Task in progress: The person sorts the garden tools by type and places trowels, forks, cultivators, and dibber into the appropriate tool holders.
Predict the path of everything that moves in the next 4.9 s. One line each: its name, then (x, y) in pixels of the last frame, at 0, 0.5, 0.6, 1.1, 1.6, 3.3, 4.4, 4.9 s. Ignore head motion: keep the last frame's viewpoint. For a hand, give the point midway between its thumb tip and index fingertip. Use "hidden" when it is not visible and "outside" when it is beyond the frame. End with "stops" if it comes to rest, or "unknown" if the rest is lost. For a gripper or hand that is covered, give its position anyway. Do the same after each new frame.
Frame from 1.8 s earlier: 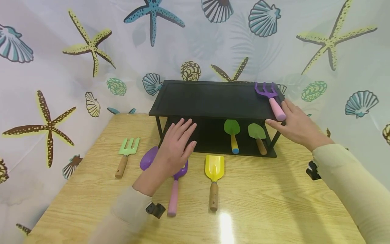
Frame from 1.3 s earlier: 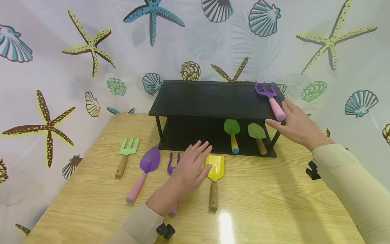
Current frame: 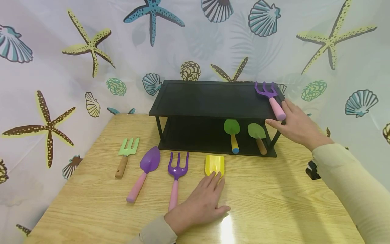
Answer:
yellow trowel with wooden handle: (215, 174) (214, 174) (215, 174) (215, 174) (216, 175) (209, 141) (205, 130) (208, 129)
left hand: (226, 188) (222, 188) (219, 187) (215, 185) (214, 183) (207, 152) (209, 142) (212, 138)

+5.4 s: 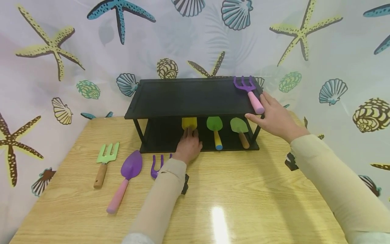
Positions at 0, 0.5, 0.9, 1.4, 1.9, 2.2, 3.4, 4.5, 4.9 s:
left hand: (199, 135) (204, 135) (199, 135) (195, 142) (181, 155) unknown

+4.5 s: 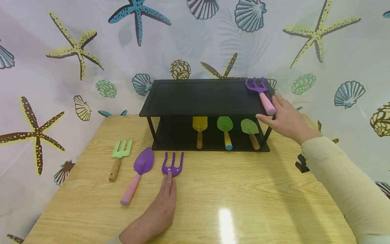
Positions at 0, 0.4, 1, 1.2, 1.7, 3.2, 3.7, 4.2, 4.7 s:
purple fork with pink handle: (171, 174) (173, 173) (175, 172) (175, 172) (179, 173) (195, 141) (202, 120) (209, 104) (212, 97)
left hand: (175, 185) (175, 184) (173, 184) (174, 180) (176, 183) (188, 155) (197, 135) (206, 116) (213, 107)

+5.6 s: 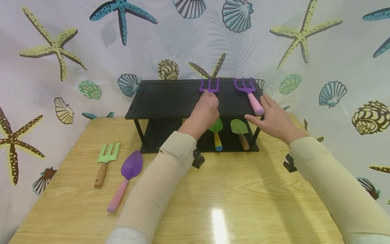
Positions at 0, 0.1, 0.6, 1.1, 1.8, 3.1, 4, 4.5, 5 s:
left hand: (214, 101) (215, 101) (219, 100) (223, 99) (219, 94) (181, 110) (160, 144) (145, 159) (136, 171)

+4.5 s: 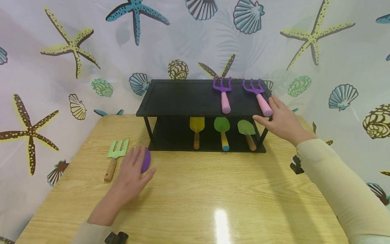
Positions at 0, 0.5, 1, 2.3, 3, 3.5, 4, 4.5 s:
purple trowel with pink handle: (143, 169) (143, 169) (143, 169) (147, 168) (156, 158) (164, 148) (169, 139) (170, 132)
left hand: (154, 156) (145, 167) (144, 177) (148, 174) (157, 166) (164, 155) (170, 145) (172, 139)

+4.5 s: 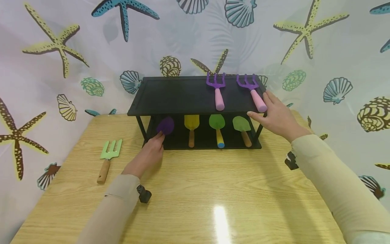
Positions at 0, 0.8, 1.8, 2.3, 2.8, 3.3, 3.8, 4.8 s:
left hand: (166, 137) (170, 134) (174, 133) (175, 132) (170, 136) (155, 144) (138, 148) (117, 157)

